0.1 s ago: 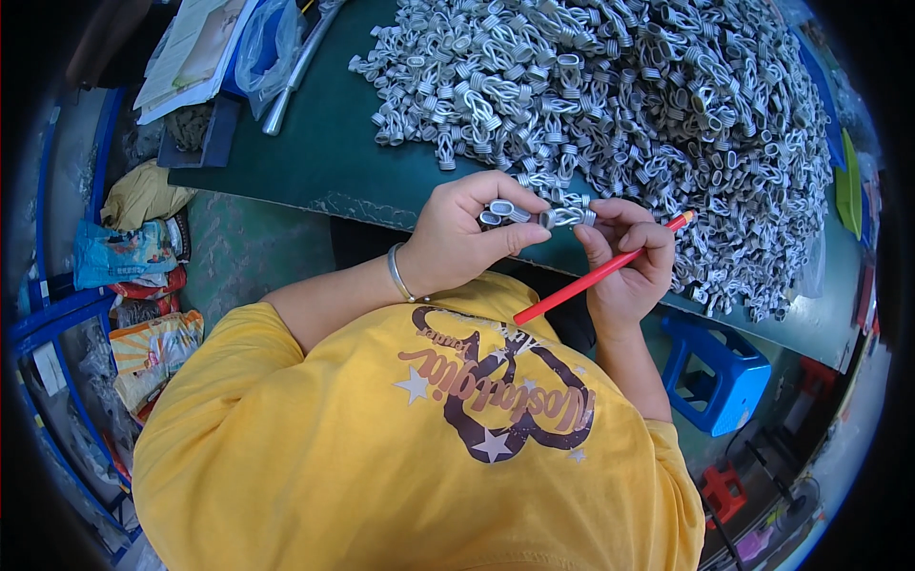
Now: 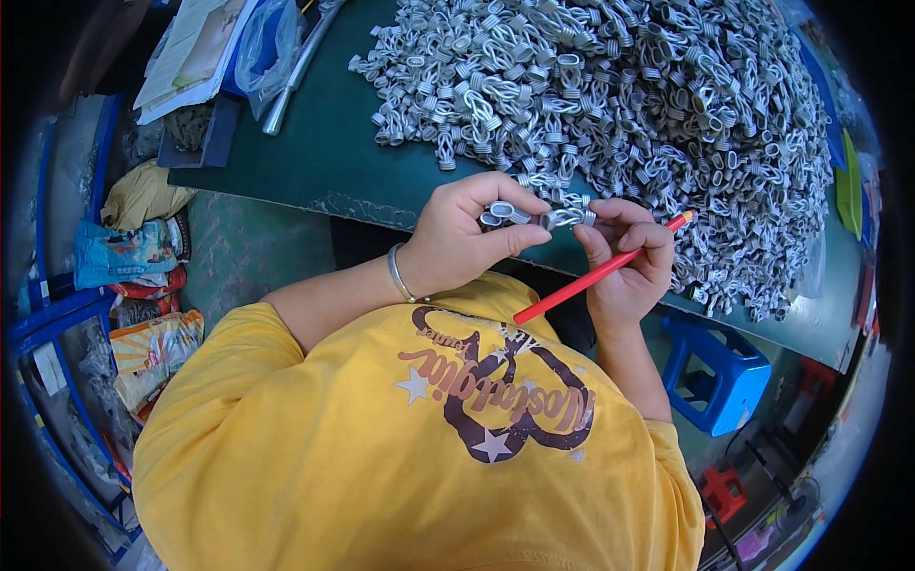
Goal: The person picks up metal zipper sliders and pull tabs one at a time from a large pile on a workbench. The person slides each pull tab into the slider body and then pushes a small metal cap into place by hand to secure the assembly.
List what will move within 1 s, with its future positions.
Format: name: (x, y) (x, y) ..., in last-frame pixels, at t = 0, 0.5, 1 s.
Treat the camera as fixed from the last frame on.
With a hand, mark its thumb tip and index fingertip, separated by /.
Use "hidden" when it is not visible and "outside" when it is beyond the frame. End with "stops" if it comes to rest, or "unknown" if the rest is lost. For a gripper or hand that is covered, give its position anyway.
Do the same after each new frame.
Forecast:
red pencil: (603, 270) (600, 261) (616, 240)
bunch of small metal zipper parts: (503, 214) (495, 201) (382, 270)
left hand: (539, 235)/(538, 211) (530, 211)/(531, 207) (406, 250)/(419, 252)
right hand: (579, 230)/(622, 238) (585, 219)/(616, 234) (615, 208)/(630, 227)

